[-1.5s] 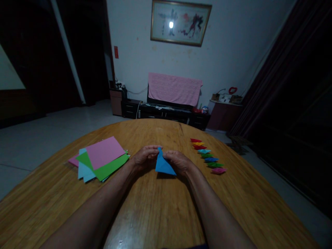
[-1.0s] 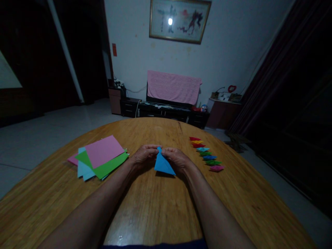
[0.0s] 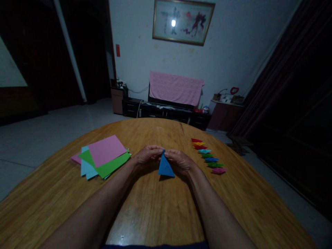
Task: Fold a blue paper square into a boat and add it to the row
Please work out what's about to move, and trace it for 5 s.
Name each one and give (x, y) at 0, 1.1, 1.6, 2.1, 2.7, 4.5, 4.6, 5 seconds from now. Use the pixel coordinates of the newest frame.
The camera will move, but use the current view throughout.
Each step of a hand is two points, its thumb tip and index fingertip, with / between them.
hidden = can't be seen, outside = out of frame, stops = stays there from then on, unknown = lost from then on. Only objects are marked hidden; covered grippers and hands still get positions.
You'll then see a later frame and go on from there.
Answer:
blue folded paper: (165, 167) (166, 169) (167, 169) (167, 166) (166, 164) (161, 162) stops

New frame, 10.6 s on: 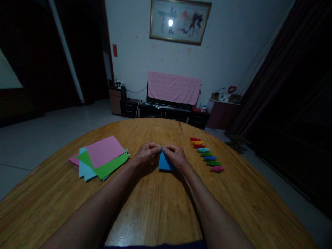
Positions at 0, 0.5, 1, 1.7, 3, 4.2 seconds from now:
right hand: (163, 148)/(163, 151) (162, 149)/(161, 152) (163, 150)/(163, 152) (164, 147)/(164, 149) (161, 149)/(162, 144) (164, 141)/(164, 141)

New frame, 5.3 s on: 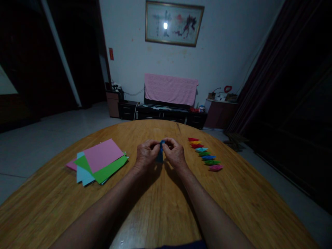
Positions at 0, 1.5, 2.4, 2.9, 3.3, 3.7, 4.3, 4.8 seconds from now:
blue folded paper: (160, 154) (161, 159) (161, 161) (162, 163) (162, 162) (159, 158) (162, 162) (162, 162)
right hand: (163, 144)/(162, 142) (162, 144)/(161, 145) (161, 147)/(160, 148) (159, 151)/(158, 150) (158, 150)/(159, 149) (159, 149)/(158, 148) (159, 150)/(160, 148) (160, 149)/(161, 149)

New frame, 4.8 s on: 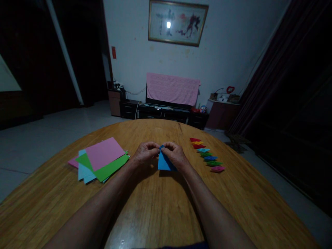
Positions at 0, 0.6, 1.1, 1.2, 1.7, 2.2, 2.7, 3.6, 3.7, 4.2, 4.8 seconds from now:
right hand: (162, 148)/(163, 148) (162, 149)/(162, 149) (161, 149)/(162, 149) (161, 150)/(161, 149) (160, 150)/(161, 149) (161, 150)/(161, 149) (161, 150)/(162, 150) (159, 152)/(159, 151) (159, 152)/(159, 151) (157, 155)/(158, 153) (159, 156)/(158, 154)

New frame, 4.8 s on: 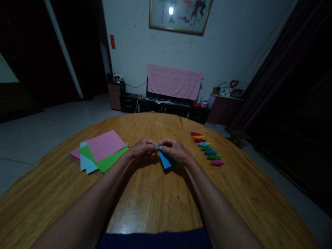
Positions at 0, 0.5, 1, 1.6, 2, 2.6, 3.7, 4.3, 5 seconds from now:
left hand: (158, 149)/(157, 149) (159, 149)/(157, 150) (158, 149)/(158, 149) (160, 147)/(159, 148) (161, 145)/(159, 148) (160, 146)/(158, 147) (161, 146)/(160, 145) (163, 142)/(160, 143) (163, 143)/(160, 146)
right hand: (159, 148)/(159, 147) (161, 150)/(159, 146) (162, 146)/(164, 152) (162, 146)/(165, 152) (161, 145)/(164, 151) (161, 144)/(163, 151) (162, 145)/(163, 148) (163, 143)/(164, 145) (163, 142)/(164, 145)

